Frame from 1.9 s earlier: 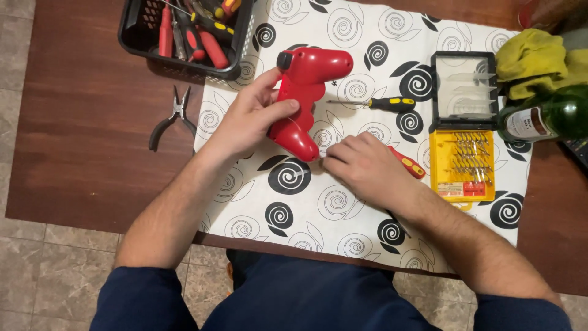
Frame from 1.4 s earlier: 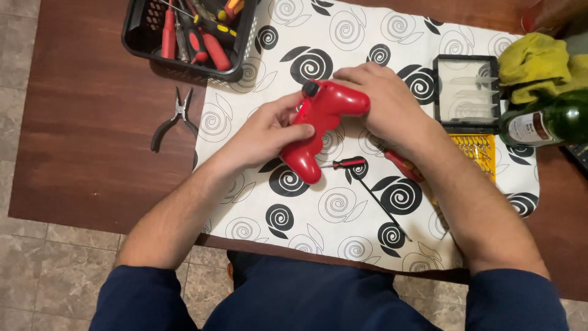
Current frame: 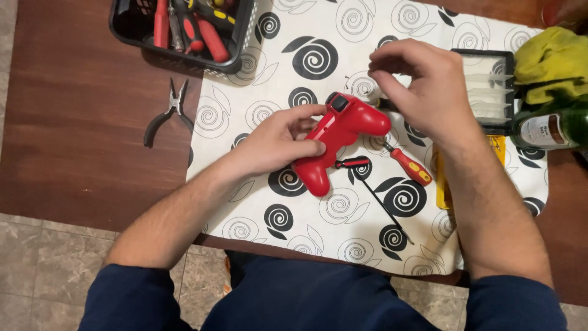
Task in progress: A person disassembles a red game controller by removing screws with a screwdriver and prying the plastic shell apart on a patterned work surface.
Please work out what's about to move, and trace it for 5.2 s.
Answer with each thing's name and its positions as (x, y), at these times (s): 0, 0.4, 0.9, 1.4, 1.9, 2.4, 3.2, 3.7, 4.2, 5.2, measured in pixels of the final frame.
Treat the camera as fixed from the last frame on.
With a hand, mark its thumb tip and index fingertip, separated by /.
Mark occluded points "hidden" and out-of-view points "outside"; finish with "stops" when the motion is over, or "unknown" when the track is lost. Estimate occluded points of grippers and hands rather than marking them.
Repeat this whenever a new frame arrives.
red game controller: (336, 136) (326, 138) (323, 141) (324, 141) (329, 135) (325, 115) (326, 126) stops
small red and black screwdriver: (347, 163) (347, 163) (347, 163) (347, 163) (347, 163) (349, 162) (365, 111) (361, 116) (351, 122) (340, 110)
left hand: (323, 147)/(332, 110) (321, 146)/(329, 110) (321, 143)/(328, 108) (319, 144)/(333, 112) (321, 142)/(328, 108) (320, 131)/(317, 93) (316, 134)/(319, 99) (315, 134)/(322, 100) stops
right hand: (377, 71)/(372, 60) (339, 128)/(337, 119) (322, 129)/(321, 117) (325, 123)/(320, 108) (342, 111)/(343, 98) (352, 164)/(363, 156) (361, 120)/(363, 101) (358, 122)/(359, 106) (366, 132)/(346, 107) (359, 134)/(355, 111)

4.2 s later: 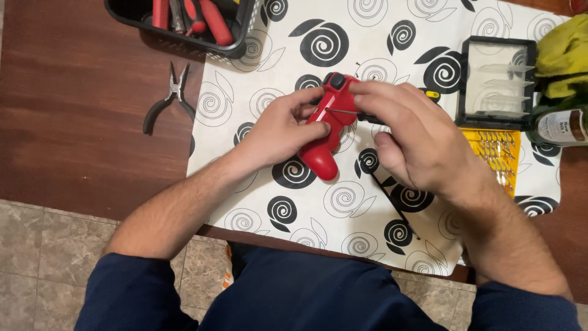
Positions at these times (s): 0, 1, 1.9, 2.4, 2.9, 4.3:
small red and black screwdriver: (366, 117) (354, 104) (346, 115) (330, 110) (330, 111) (353, 114)
right hand: (381, 128)/(360, 100) (374, 130)/(370, 105) (355, 126)/(356, 114) (329, 126)/(338, 112) (335, 127)/(350, 116) (359, 123)/(357, 93)

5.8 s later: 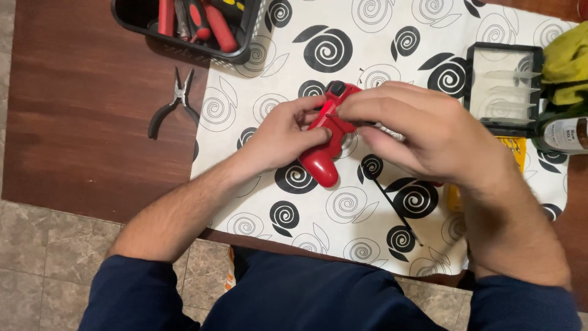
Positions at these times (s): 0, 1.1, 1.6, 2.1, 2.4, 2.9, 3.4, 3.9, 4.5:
red game controller: (333, 127) (340, 125) (319, 115) (322, 115) (328, 129) (327, 136) (332, 137) (332, 138) (332, 144)
small red and black screwdriver: (358, 122) (454, 60) hidden hidden hidden hidden (428, 65) (394, 98) hidden
left hand: (327, 135)/(334, 100) (324, 136)/(333, 101) (302, 129)/(314, 100) (323, 112)/(325, 71) (333, 122)/(336, 89) (338, 126)/(341, 98) (337, 129)/(337, 93) (338, 127)/(342, 98) (340, 133)/(345, 106)
right hand: (360, 131)/(345, 114) (463, 43)/(483, 43) (388, 66)/(388, 53) (376, 86)/(374, 85) (381, 59)/(379, 62) (344, 102)/(351, 98) (424, 58)/(428, 34) (387, 102)/(395, 81) (354, 135)/(357, 100)

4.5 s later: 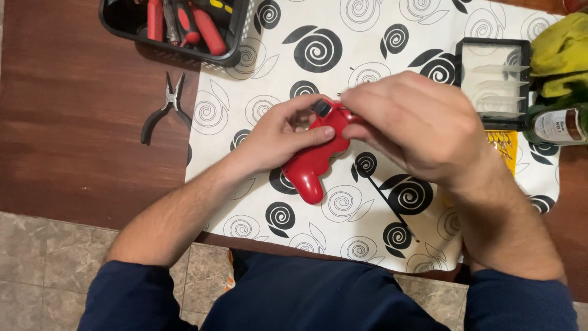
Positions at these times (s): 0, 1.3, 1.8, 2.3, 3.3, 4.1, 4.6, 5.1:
small red and black screwdriver: hidden hidden hidden (362, 111) (355, 105) (354, 101) (347, 105) (365, 104)
left hand: (332, 132)/(336, 105) (329, 128)/(334, 102) (331, 128)/(337, 103) (329, 126)/(330, 104) (331, 129)/(334, 103) (327, 121)/(332, 99) stops
right hand: (343, 133)/(345, 98) (364, 141)/(338, 108) (350, 127)/(352, 114) (348, 126)/(365, 99) (352, 123)/(360, 103) (376, 113)/(354, 87) (351, 118)/(354, 100) (347, 116)/(364, 92)

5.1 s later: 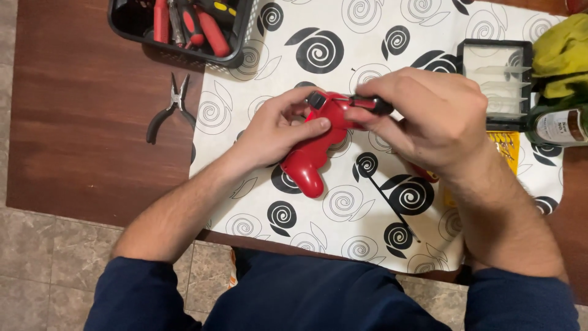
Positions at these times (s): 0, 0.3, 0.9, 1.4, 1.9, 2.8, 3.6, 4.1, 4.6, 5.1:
red game controller: (322, 135) (322, 136) (324, 140) (325, 137) (325, 137) (314, 112) (331, 65) (336, 74) (335, 71) (309, 58)
small red and black screwdriver: (364, 103) (348, 102) (362, 112) (366, 102) (403, 106) (478, 81) (358, 121) (371, 116) (385, 111) (400, 105)
left hand: (330, 122)/(333, 98) (328, 123)/(333, 97) (331, 127)/(334, 103) (329, 125)/(333, 98) (330, 129)/(333, 99) (309, 99)/(313, 71) (319, 147)/(300, 42) (318, 145)/(313, 80) (303, 134)/(307, 58) (305, 108)/(288, 46)
right hand: (346, 115)/(362, 91) (353, 111)/(353, 93) (339, 112)/(372, 106) (375, 108)/(364, 85) (387, 89)/(397, 85) (466, 75)/(486, 43) (322, 123)/(314, 114) (324, 140)/(322, 118) (323, 139)/(323, 125) (402, 103)/(386, 98)

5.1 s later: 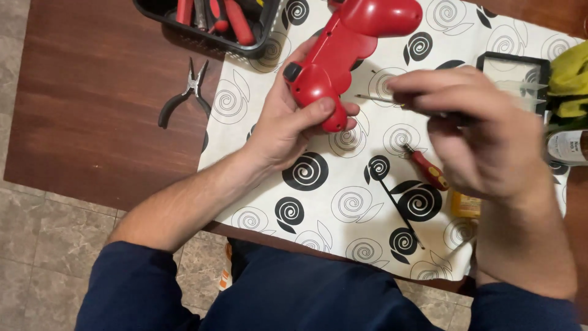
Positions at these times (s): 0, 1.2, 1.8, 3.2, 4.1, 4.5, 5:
red game controller: (340, 55) (345, 63) (335, 62) stops
small red and black screwdriver: (432, 109) (367, 140) (348, 118) (350, 109) (346, 109) (353, 114) (355, 103)
left hand: (333, 105)/(317, 41) (338, 110)/(323, 50) (333, 98)/(316, 56) (332, 97)/(317, 61) (329, 95)/(318, 63) stops
right hand: (433, 108)/(421, 101) (352, 151)/(371, 148) (347, 125)/(354, 111) (356, 113)/(361, 105) (365, 130)/(348, 110) (343, 122)/(364, 107) (352, 116)/(355, 107)

